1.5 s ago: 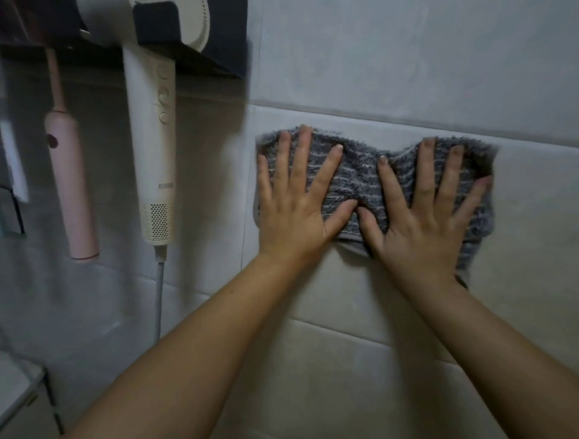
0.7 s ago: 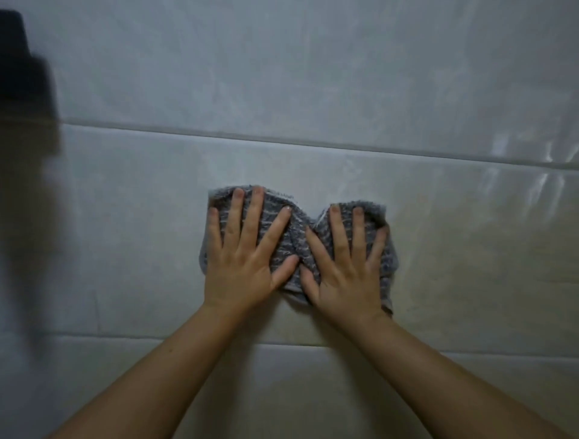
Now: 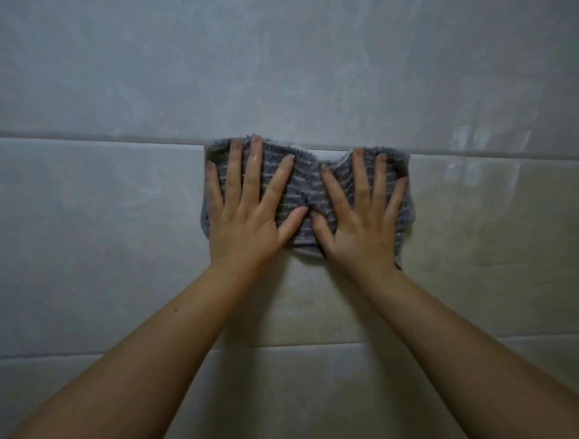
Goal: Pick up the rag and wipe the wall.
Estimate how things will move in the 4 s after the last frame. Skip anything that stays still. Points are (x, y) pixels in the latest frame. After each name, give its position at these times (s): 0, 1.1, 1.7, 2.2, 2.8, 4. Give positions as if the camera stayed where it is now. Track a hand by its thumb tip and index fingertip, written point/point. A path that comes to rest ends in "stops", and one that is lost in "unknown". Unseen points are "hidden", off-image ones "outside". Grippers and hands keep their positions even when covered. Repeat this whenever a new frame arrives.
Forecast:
gray striped rag: (308, 197) (377, 205) (373, 272) (259, 291) (116, 311) (409, 288)
left hand: (297, 202)/(279, 154) (369, 206)/(359, 161) (356, 277)/(351, 238) (244, 292)/(230, 253) (105, 308)/(77, 269) (397, 296)/(389, 258)
right hand: (313, 208)/(328, 164) (388, 206)/(404, 165) (380, 273)/(396, 241) (265, 294)/(272, 260) (124, 312)/(124, 276) (411, 292)/(419, 261)

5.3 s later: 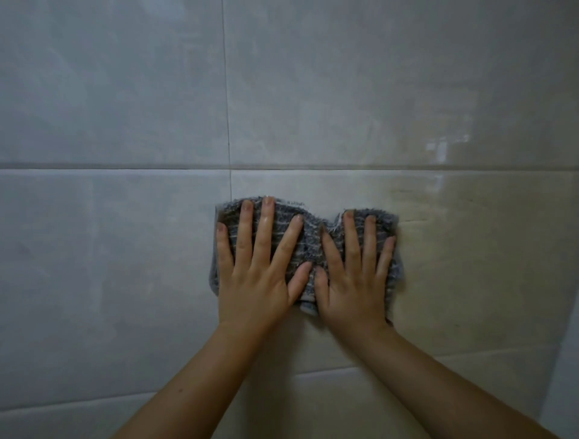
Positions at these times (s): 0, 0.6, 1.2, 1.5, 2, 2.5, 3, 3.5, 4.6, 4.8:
gray striped rag: (308, 255) (350, 258) (396, 247) (453, 222) (484, 201) (501, 216) (517, 249) (537, 234) (375, 291) (332, 298)
left hand: (304, 253)/(290, 210) (347, 256)/(342, 213) (397, 244)/(387, 200) (449, 225)/(439, 183) (484, 207)/(470, 166) (504, 222)/(496, 181) (517, 244)/(517, 204) (539, 240)/(537, 200) (365, 294)/(354, 254) (321, 301)/(308, 262)
right hand: (317, 261)/(321, 222) (356, 260)/(364, 222) (406, 248)/(417, 208) (461, 227)/(482, 188) (492, 210)/(505, 172) (504, 224)/(517, 187) (516, 247)/(529, 210) (548, 239)/(556, 207) (377, 293)/(388, 262) (336, 300)/(344, 267)

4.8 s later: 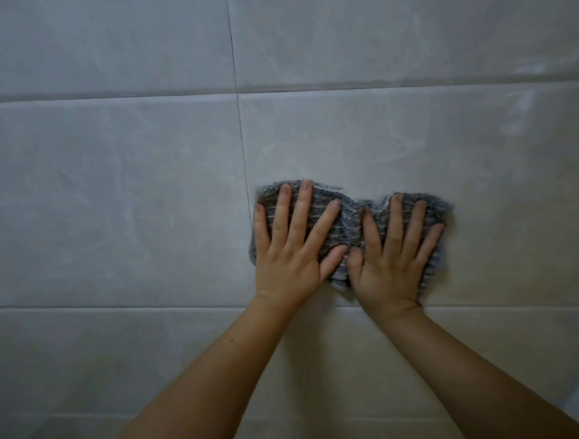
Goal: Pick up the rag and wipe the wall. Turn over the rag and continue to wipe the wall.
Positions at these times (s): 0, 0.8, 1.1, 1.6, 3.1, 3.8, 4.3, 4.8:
gray striped rag: (349, 238) (330, 283) (407, 275) (543, 270) (552, 213) (510, 298) (470, 362) (422, 392)
left hand: (338, 241)/(325, 199) (330, 290)/(308, 254) (400, 288)/(386, 250) (533, 280)/(524, 240) (547, 226)/(546, 177) (511, 314)/(536, 273) (489, 339)/(489, 315) (412, 350)/(436, 369)
right hand: (355, 241)/(365, 206) (344, 283)/(341, 255) (416, 277)/(420, 246) (547, 273)/(566, 240) (551, 222)/outside (534, 324)/(558, 302) (526, 335)/(498, 306) (465, 344)/(448, 342)

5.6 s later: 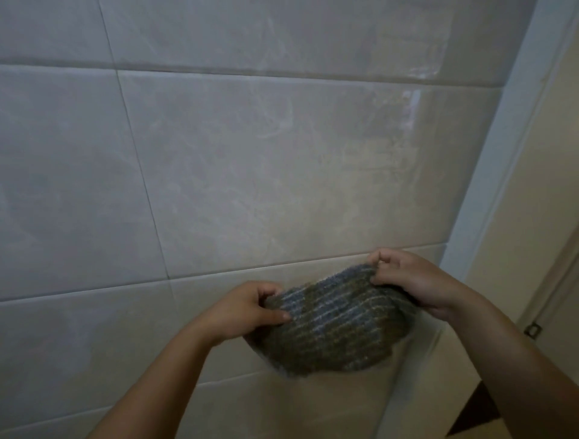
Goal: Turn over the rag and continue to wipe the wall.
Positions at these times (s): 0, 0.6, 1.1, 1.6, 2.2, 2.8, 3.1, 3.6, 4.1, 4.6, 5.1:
gray striped rag: (333, 321) (322, 276) (318, 270) (332, 265) (378, 262) (387, 283) (372, 255) (266, 276) (242, 296) (238, 323) (227, 308)
left hand: (288, 309)/(292, 304) (271, 258)/(281, 250) (297, 287)/(294, 258) (319, 283)/(311, 251) (363, 287)/(368, 256) (370, 301)/(380, 272) (357, 274)/(360, 248) (251, 294)/(247, 264) (229, 309)/(221, 280) (222, 336)/(206, 309) (214, 324)/(197, 293)
right hand: (365, 281)/(367, 275) (368, 250)/(369, 242) (334, 273)/(346, 253) (350, 259)/(366, 246) (393, 253)/(416, 238) (398, 272)/(419, 254) (388, 244)/(412, 229) (280, 269)/(307, 252) (250, 288)/(267, 264) (237, 324)/(248, 299) (226, 310)/(236, 283)

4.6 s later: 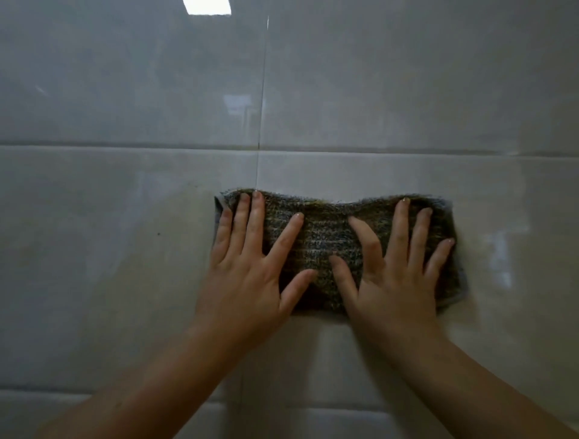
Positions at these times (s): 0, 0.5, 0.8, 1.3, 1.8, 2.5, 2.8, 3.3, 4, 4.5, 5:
gray striped rag: (337, 253) (322, 212) (334, 273) (358, 251) (531, 206) (551, 274) (452, 284) (321, 350) (551, 346) outside (400, 381)
left hand: (310, 265)/(292, 211) (302, 225)/(289, 167) (318, 284)/(303, 221) (348, 266)/(331, 200) (535, 214)/(511, 152) (545, 284)/(533, 217) (425, 294)/(415, 228) (304, 373)/(285, 302) (565, 370)/(528, 292) outside (366, 399)/(352, 323)
right hand: (335, 256)/(353, 216) (321, 214)/(340, 168) (337, 278)/(347, 226) (361, 262)/(366, 214) (550, 215)/(558, 167) (568, 286)/outside (448, 294)/(475, 243) (325, 359)/(337, 304) (575, 354)/outside outside (388, 391)/(420, 336)

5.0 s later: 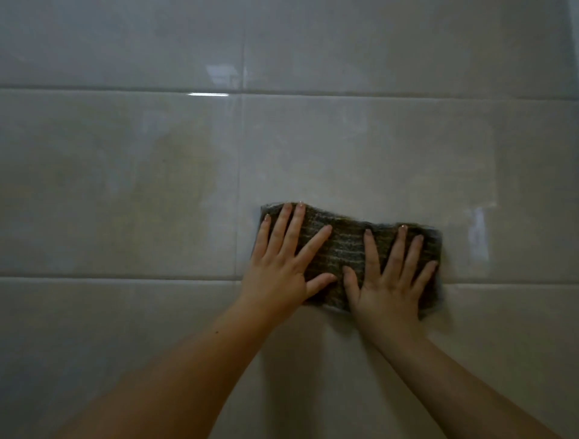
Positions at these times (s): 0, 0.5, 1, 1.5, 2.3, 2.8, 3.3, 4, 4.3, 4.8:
gray striped rag: (349, 262) (242, 242) (212, 249) (176, 181) (103, 155) (130, 108) (178, 128) (109, 231) (143, 249) (152, 219)
left hand: (324, 273)/(316, 225) (216, 247)/(213, 202) (192, 255)/(185, 202) (148, 183)/(144, 138) (72, 159)/(72, 113) (106, 114)/(97, 70) (156, 133)/(152, 89) (86, 236)/(88, 193) (113, 255)/(112, 216) (115, 228)/(118, 181)
right hand: (342, 270)/(366, 234) (236, 244)/(264, 212) (215, 258)/(240, 217) (176, 184)/(199, 151) (106, 162)/(120, 124) (120, 112)/(140, 72) (166, 125)/(200, 93) (117, 246)/(133, 207) (129, 252)/(168, 217) (148, 231)/(177, 195)

